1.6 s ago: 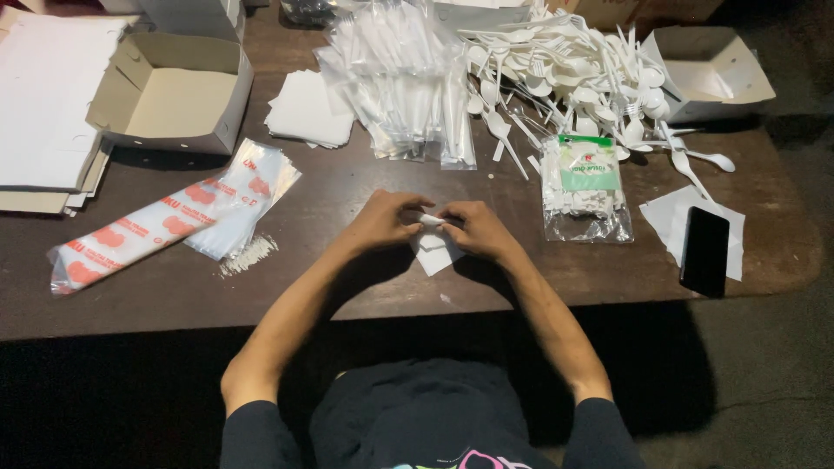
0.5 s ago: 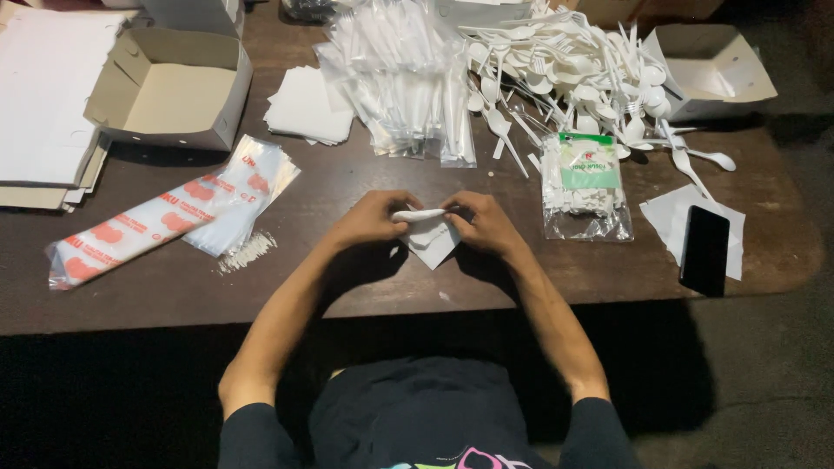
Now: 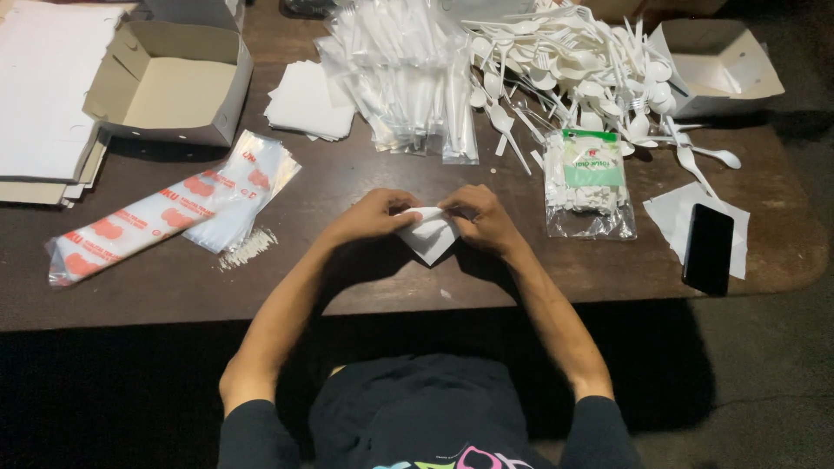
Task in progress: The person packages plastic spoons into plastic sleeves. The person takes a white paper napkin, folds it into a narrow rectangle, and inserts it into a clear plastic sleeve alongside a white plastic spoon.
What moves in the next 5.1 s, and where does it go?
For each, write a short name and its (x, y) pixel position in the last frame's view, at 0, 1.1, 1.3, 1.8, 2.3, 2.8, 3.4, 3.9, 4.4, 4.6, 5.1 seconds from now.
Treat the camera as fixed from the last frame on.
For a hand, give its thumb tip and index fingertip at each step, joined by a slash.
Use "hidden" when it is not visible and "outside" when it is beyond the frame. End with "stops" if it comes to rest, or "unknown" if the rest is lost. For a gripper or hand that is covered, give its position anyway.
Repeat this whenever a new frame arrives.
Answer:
white napkin-wrapped plastic cutlery: (427, 224) (429, 220) (429, 220) (428, 214) (424, 214) (424, 215) (427, 211) (427, 209) (420, 208) (434, 208) (434, 208)
clear plastic sleeve: hidden hidden hidden hidden hidden hidden hidden hidden hidden (239, 197) (258, 191)
left hand: (418, 220)/(424, 212) (421, 215)/(424, 219) (418, 217)/(419, 223) (419, 227)/(419, 211) (414, 227)/(412, 215) (415, 227)/(415, 213) (412, 211)/(404, 203) (417, 208)/(403, 190) (373, 183)/(365, 174) (295, 202)/(287, 194) (254, 219)/(255, 217)
right hand: (449, 218)/(441, 210) (437, 211)/(444, 206) (436, 209)/(443, 206) (435, 218)/(436, 199) (441, 219)/(443, 215) (442, 220)/(441, 217) (445, 218)/(449, 212) (445, 212)/(452, 206) (422, 189)/(427, 189) (360, 188)/(367, 184) (290, 220)/(277, 193)

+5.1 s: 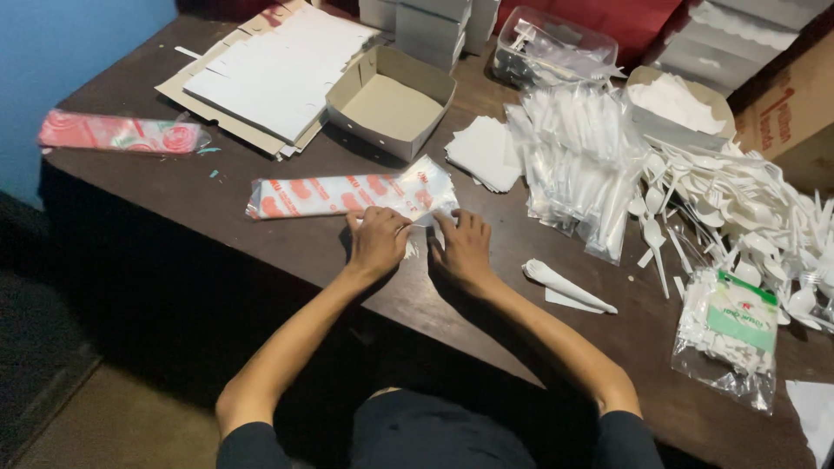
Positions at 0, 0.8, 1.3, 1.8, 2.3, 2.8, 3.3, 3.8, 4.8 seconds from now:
white napkin-wrapped plastic cutlery: (567, 288) (567, 288) (567, 288) (567, 288) (567, 288) (567, 288) (567, 288) (567, 288) (547, 278)
clear plastic sleeve: (424, 208) (562, 258) (542, 283) (544, 287) (558, 278) (568, 271) (557, 279) (553, 279) (541, 278)
left hand: (410, 229)/(409, 227) (557, 256)/(560, 224) (579, 280)/(581, 261) (590, 272)/(583, 259) (581, 266)/(577, 260) (586, 253)/(571, 255) (586, 262)/(570, 260) (577, 263)/(564, 261) (573, 260)/(569, 256)
right hand: (433, 242)/(436, 215) (598, 260)/(614, 233) (596, 270)/(615, 245) (596, 270)/(629, 249) (604, 272)/(633, 253) (612, 276)/(624, 260) (614, 272)/(612, 277) (612, 284)/(600, 276) (540, 285)/(551, 285)

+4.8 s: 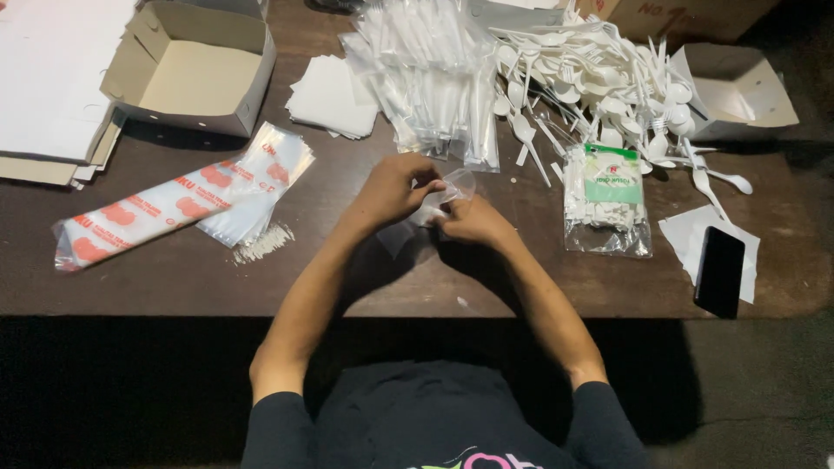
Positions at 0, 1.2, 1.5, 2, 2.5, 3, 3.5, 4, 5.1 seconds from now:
white napkin-wrapped plastic cutlery: (431, 212) (516, 167) (507, 173) (488, 183) (474, 194) (460, 208) (452, 235) (445, 206) (455, 199)
clear plastic sleeve: (417, 218) (444, 219) (449, 222) (453, 232) (453, 229) (452, 229) (456, 231) (450, 204) (455, 196)
left hand: (443, 187)/(438, 184) (462, 197)/(453, 195) (464, 189)/(457, 186) (474, 209)/(459, 174) (469, 208)/(471, 158) (467, 206)/(462, 156) (461, 197)/(451, 146) (451, 174)/(422, 125) (443, 168)/(425, 158)
right hand: (429, 221)/(443, 216) (544, 157)/(567, 160) (532, 159)/(557, 163) (498, 166)/(525, 148) (478, 178)/(497, 157) (478, 178)/(484, 169) (472, 188)/(464, 177) (462, 201)/(470, 161) (469, 189)/(464, 185)

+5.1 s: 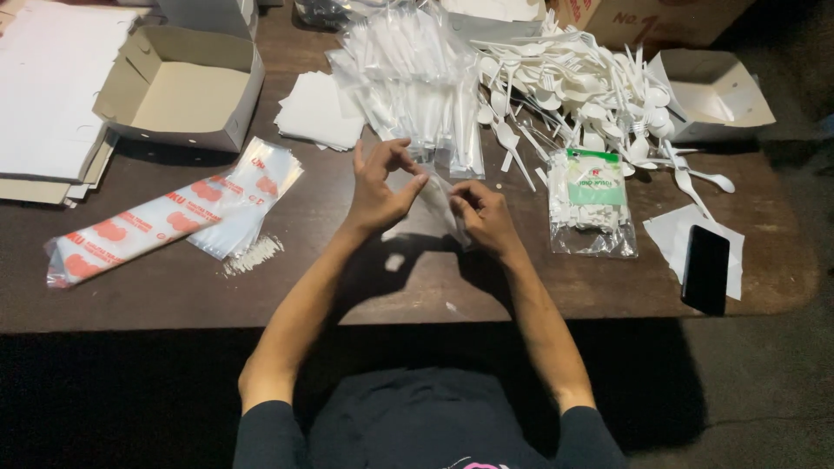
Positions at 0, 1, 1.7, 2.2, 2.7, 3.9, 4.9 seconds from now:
white napkin-wrapped plastic cutlery: (440, 206) (431, 211) (421, 198) (425, 200) (436, 223) (445, 234) (445, 234)
clear plastic sleeve: (440, 203) (433, 209) (424, 197) (428, 200) (443, 217) (454, 232) (454, 232)
left hand: (427, 176)/(409, 167) (420, 165)/(388, 125) (416, 162)/(401, 148) (416, 173)/(393, 130) (431, 187)/(416, 151) (547, 278)/(567, 250) (588, 272)/(610, 242)
right hand: (454, 196)/(450, 192) (451, 200)/(443, 199) (435, 221)/(439, 213) (435, 221)/(445, 218) (446, 219)/(451, 185) (605, 247)/(610, 251) (609, 237)/(606, 239)

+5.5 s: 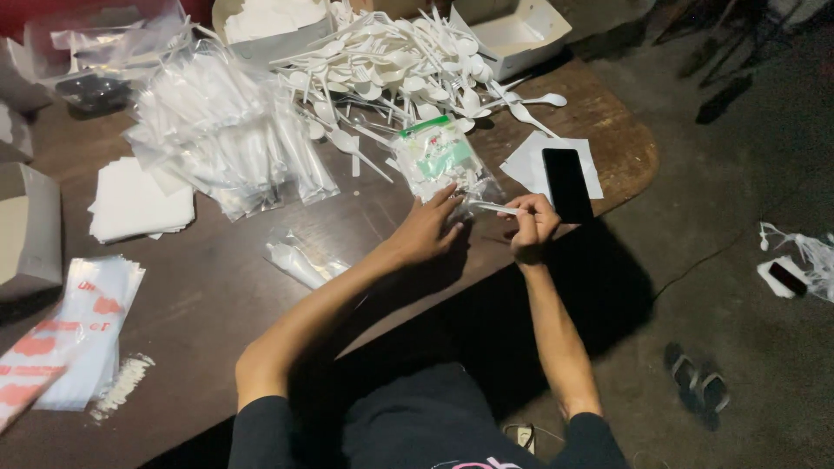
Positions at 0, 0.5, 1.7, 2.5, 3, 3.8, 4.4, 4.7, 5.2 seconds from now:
white napkin-wrapped plastic cutlery: (300, 266) (300, 266) (276, 264) (269, 277) (263, 263) (259, 266) (244, 274) (243, 275) (239, 277)
clear plastic sleeve: (308, 261) (308, 261) (283, 279) (276, 285) (272, 273) (262, 263) (248, 275) (245, 274) (241, 276)
paper-wrapped toothpick: (493, 207) (333, 221) (325, 213) (319, 253) (295, 282) hidden hidden hidden hidden
left hand: (460, 227)/(463, 198) (276, 246)/(265, 250) (288, 271)/(245, 231) (287, 283)/(254, 224) (283, 265)/(233, 221) (271, 255)/(252, 238) (223, 245)/(208, 243) (213, 246)/(198, 248) (213, 250)/(166, 239)
right hand: (514, 211)/(513, 221) (356, 217)/(358, 222) (350, 213)/(349, 218) (333, 238)/(335, 238) (309, 229)/(304, 198) (284, 259)/(280, 207) (283, 279)/(266, 240) (281, 270)/(273, 262) (287, 281)/(276, 263)

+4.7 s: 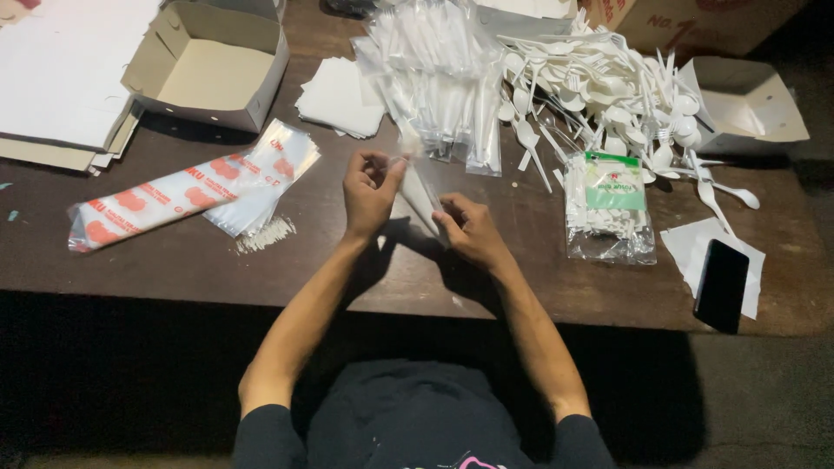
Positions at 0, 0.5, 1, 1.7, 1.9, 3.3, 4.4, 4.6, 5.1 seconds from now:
white napkin-wrapped plastic cutlery: (418, 199) (419, 199) (410, 215) (418, 212) (417, 211) (415, 206) (404, 187) (412, 197) (417, 197)
clear plastic sleeve: (421, 199) (422, 199) (413, 213) (420, 211) (418, 208) (419, 199) (407, 173) (415, 185) (420, 186)
left hand: (399, 163)/(385, 158) (405, 166)/(376, 138) (396, 163)/(422, 158) (419, 167)/(440, 174) (419, 167)/(437, 180) (380, 148)/(401, 160) (329, 146)/(360, 148) (352, 147)/(377, 152) (352, 148)/(381, 155)
right hand: (433, 213)/(430, 202) (432, 224)/(433, 204) (424, 237)/(428, 225) (409, 234)/(423, 212) (408, 228)/(422, 219) (444, 200)/(453, 202) (463, 189)/(455, 208) (475, 182)/(467, 191) (478, 180)/(468, 194)

